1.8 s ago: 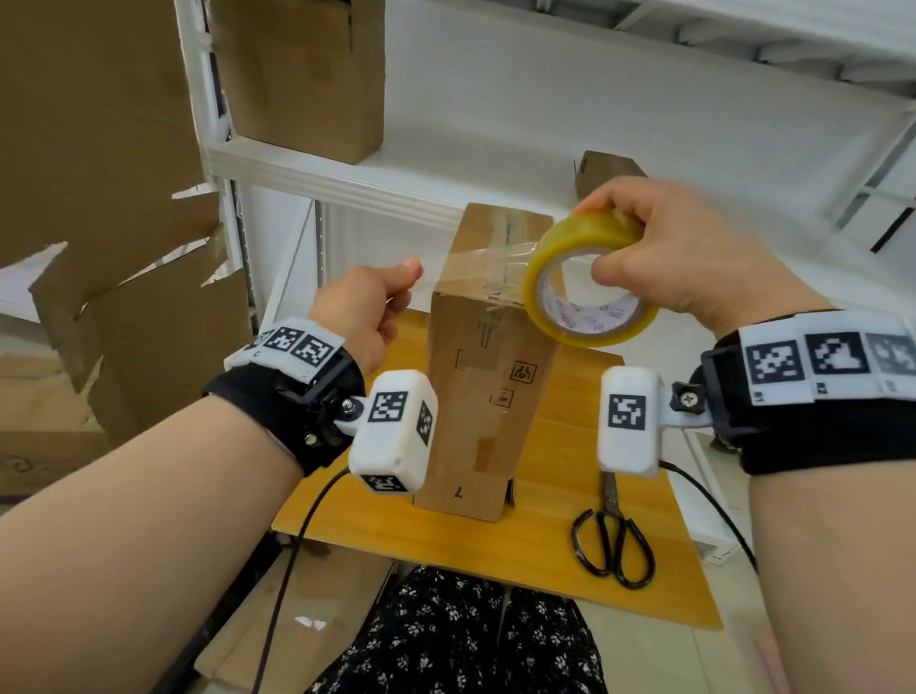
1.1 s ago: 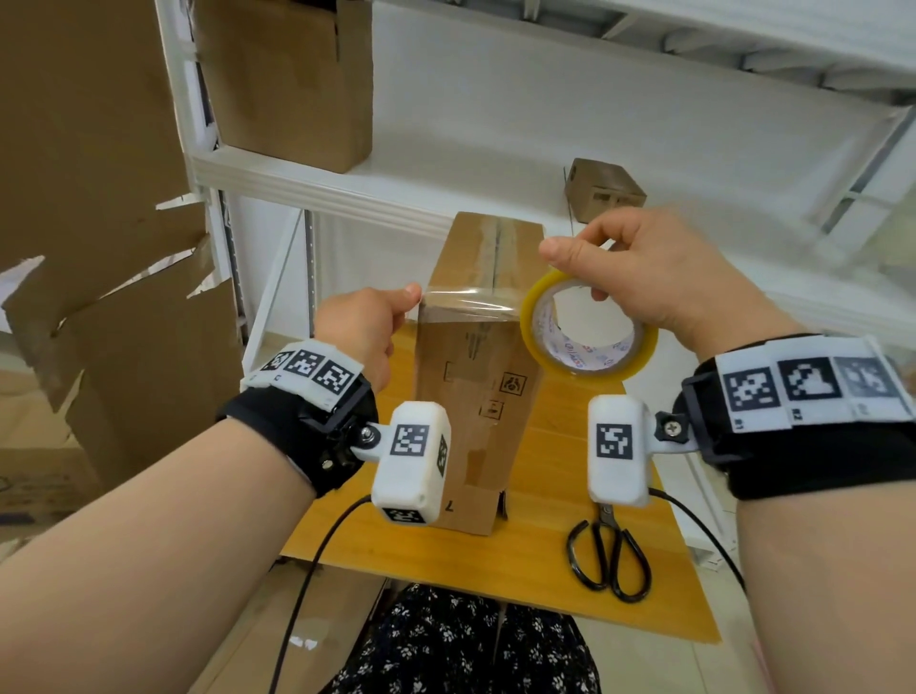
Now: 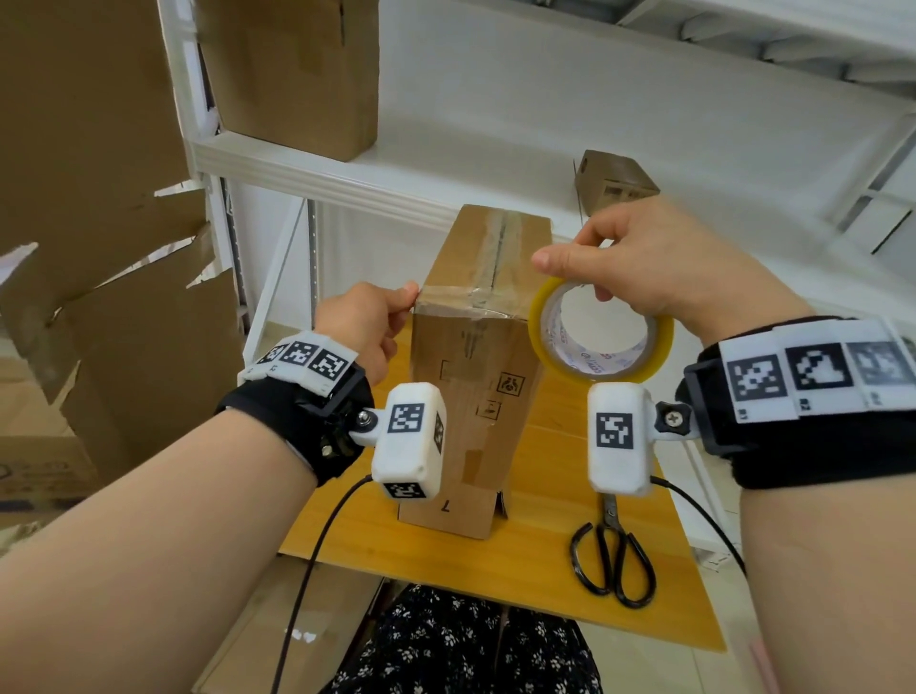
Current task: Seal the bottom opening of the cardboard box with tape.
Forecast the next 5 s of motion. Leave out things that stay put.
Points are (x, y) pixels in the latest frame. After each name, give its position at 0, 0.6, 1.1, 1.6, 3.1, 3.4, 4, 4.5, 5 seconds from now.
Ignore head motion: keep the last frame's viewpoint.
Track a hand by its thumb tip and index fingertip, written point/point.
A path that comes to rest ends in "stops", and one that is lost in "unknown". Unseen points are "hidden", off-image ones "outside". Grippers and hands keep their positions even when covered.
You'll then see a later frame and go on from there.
roll of clear yellowish tape: (600, 323) (627, 333) (625, 337) (624, 339) (644, 347) (662, 364) (682, 374) (687, 364) (689, 362)
left hand: (416, 294)/(407, 300) (426, 285)/(433, 246) (429, 330)/(412, 262) (479, 350)/(475, 271) (485, 343)/(499, 262) (477, 342)/(491, 267) (459, 332)/(473, 248) (597, 326)/(576, 246) (489, 364)/(501, 350)
right hand: (528, 243)/(565, 269) (556, 248)/(589, 281) (558, 250)/(590, 285) (556, 251)/(589, 282) (571, 280)/(595, 287) (586, 304)/(604, 298) (602, 316)/(618, 319) (588, 302)/(605, 301) (590, 296)/(610, 298)

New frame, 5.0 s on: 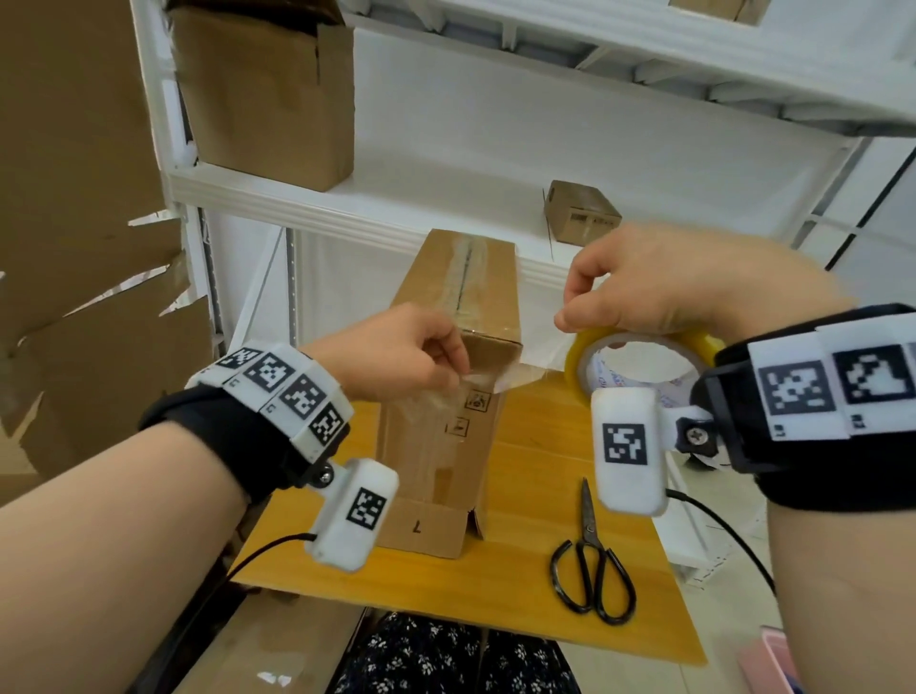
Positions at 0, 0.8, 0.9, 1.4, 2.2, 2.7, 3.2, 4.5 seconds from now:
tall cardboard box: (452, 389) (452, 389) (452, 389) (452, 389) (452, 389) (448, 394) (438, 389) (430, 389)
roll of clear yellowish tape: (643, 372) (577, 369) (576, 365) (569, 375) (555, 393) (563, 392) (552, 393) (549, 399)
left hand: (459, 380)/(470, 367) (381, 299)/(367, 288) (379, 297)/(367, 286) (372, 315)/(370, 306) (367, 345)/(381, 327) (469, 345)/(492, 330) (453, 315)/(460, 315) (369, 350)/(379, 351)
right hand: (550, 313)/(568, 314) (506, 317)/(526, 329) (504, 312)/(523, 326) (501, 327)/(519, 337) (489, 336)/(509, 355) (493, 336)/(516, 353) (489, 331)/(507, 353) (495, 332)/(502, 350)

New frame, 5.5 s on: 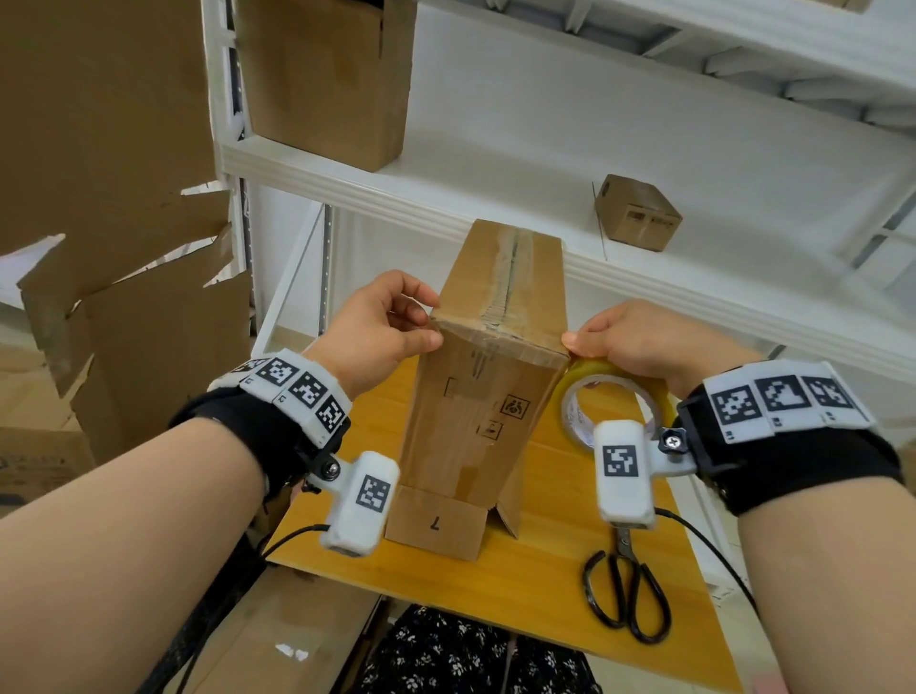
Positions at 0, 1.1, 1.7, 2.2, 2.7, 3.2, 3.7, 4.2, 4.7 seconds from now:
tall cardboard box: (484, 385) (486, 388) (492, 387) (499, 386) stops
roll of clear yellowish tape: (610, 405) (612, 413) (615, 414) (612, 413) (609, 431) (612, 424) (611, 422) (630, 439) (623, 451)
left hand: (436, 338)/(436, 304) (457, 329)/(443, 307) (458, 332)/(457, 309) (532, 342)/(561, 283) (545, 359)/(570, 334) (562, 353)/(612, 326) (550, 350)/(598, 340) (540, 350)/(594, 342) (536, 344)/(579, 331)
right hand: (556, 330)/(564, 353) (563, 336)/(568, 361) (567, 336)/(574, 360) (567, 336)/(573, 362) (573, 353)/(572, 377) (589, 343)/(584, 356) (593, 420)/(599, 382) (599, 449)/(616, 400) (592, 369)/(597, 395)

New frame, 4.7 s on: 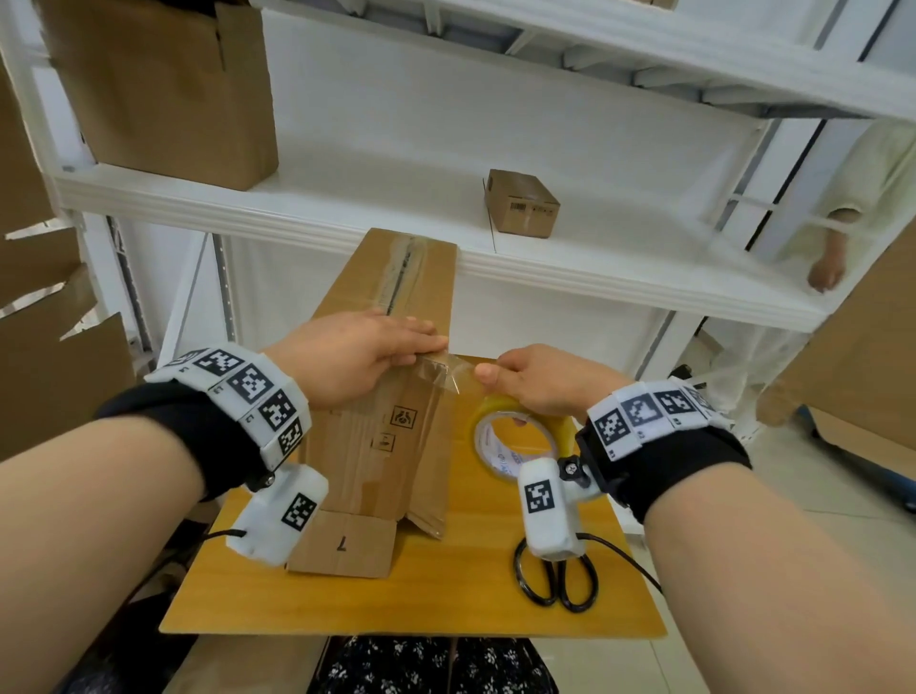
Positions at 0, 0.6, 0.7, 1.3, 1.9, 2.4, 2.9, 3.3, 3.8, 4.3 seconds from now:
roll of clear yellowish tape: (515, 436) (487, 440) (483, 442) (487, 440) (479, 445) (493, 437) (502, 443) (505, 447) (500, 455) (508, 458)
left hand: (409, 348)/(452, 328) (408, 349)/(450, 333) (405, 349)/(448, 332) (453, 367)/(450, 374) (451, 362)/(450, 367) (449, 364)/(454, 368) (451, 364)/(457, 369) (449, 361)/(455, 369) (489, 358)/(451, 385) (496, 417)/(485, 432)
right hand: (472, 363)/(488, 387) (437, 377)/(457, 405) (429, 376)/(453, 403) (439, 377)/(473, 403) (453, 373)/(466, 403) (463, 376)/(494, 406) (464, 374)/(495, 412) (477, 375)/(497, 413) (482, 380)/(506, 425) (491, 383)/(505, 422)

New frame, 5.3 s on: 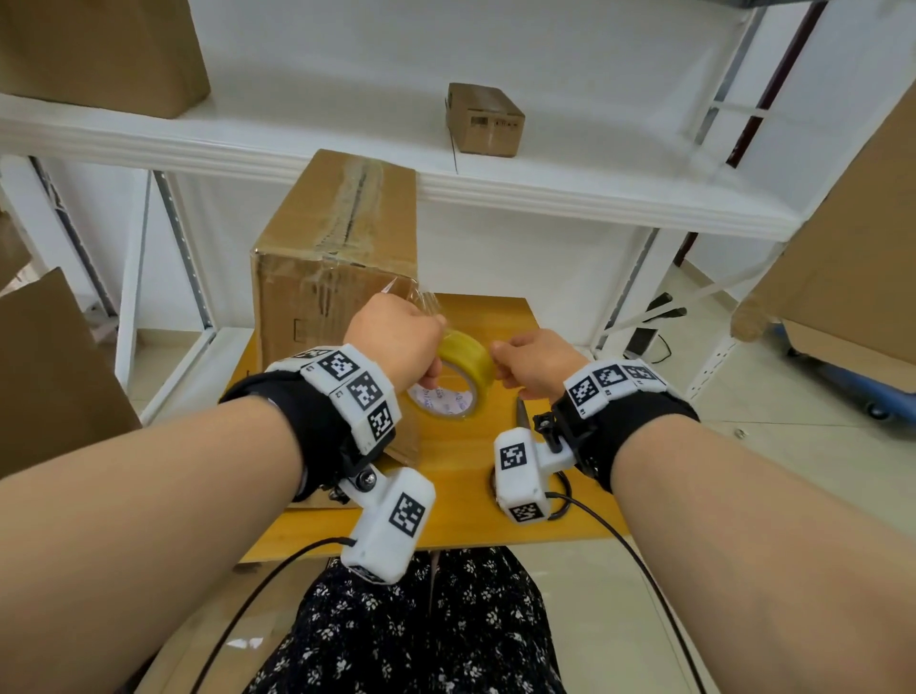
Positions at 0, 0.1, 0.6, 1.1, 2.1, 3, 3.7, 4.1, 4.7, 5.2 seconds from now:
roll of clear yellowish tape: (451, 375) (452, 375) (456, 375) (459, 379) (459, 384) (450, 411) (439, 410) (440, 411) (432, 419) (434, 421)
black scissors: (538, 461) (538, 461) (530, 459) (524, 458) (581, 399) (560, 360) (548, 360) (545, 358) (542, 369) (551, 382)
left hand: (438, 315)/(438, 359) (438, 314)/(440, 361) (444, 317)/(444, 363) (448, 320)/(446, 367) (448, 360)/(450, 349) (447, 356)/(443, 355) (440, 352)/(427, 358) (440, 354)/(426, 360) (442, 367)/(422, 366) (443, 368)/(422, 372)
right hand: (491, 343)/(491, 367) (498, 383)/(501, 391) unknown

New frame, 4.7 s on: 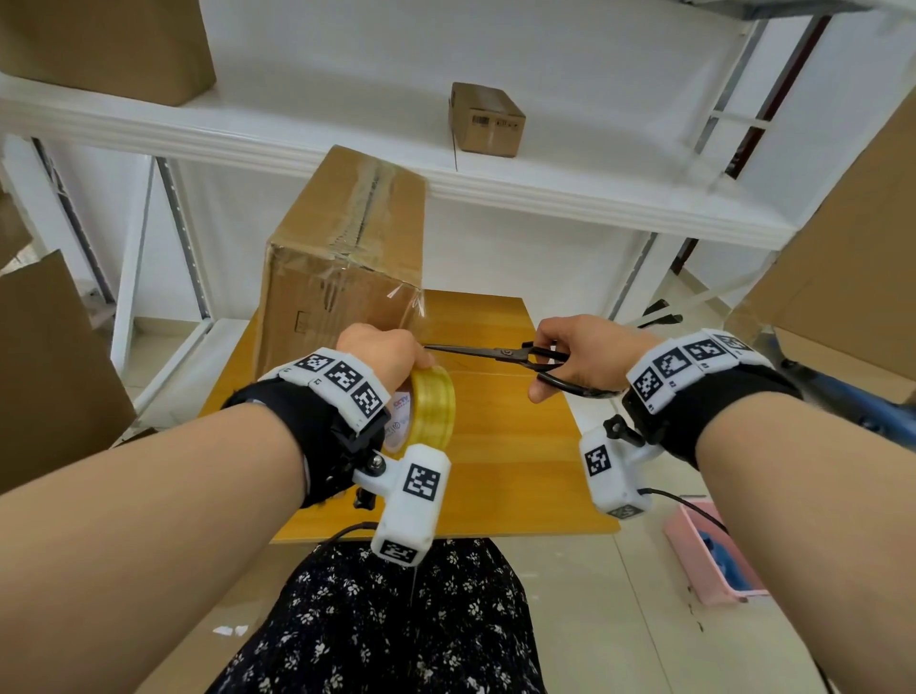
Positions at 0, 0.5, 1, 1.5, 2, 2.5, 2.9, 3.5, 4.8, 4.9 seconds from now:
roll of clear yellowish tape: (421, 408) (423, 410) (415, 414) (429, 459) (447, 442) (460, 436) (466, 419) (480, 394) (483, 381) (490, 392)
black scissors: (527, 358) (535, 368) (526, 375) (544, 405) (493, 423) (494, 453) stops
left hand: (433, 357)/(413, 355) (434, 358)/(414, 362) (435, 371)/(408, 377) (444, 432)/(435, 432) (448, 403)/(464, 402) (469, 395)/(472, 387) (480, 376)/(491, 365) (497, 390)/(473, 373) (494, 383)/(477, 340) (495, 393)/(473, 343)
right hand: (522, 397)/(537, 363) (529, 403)/(545, 379) (517, 410)/(537, 387) (521, 423)/(541, 417) (490, 443)/(519, 445) (473, 400)/(471, 382) (480, 382)/(482, 371) (475, 351)/(488, 358) (486, 367)/(487, 384) (496, 388)/(498, 394)

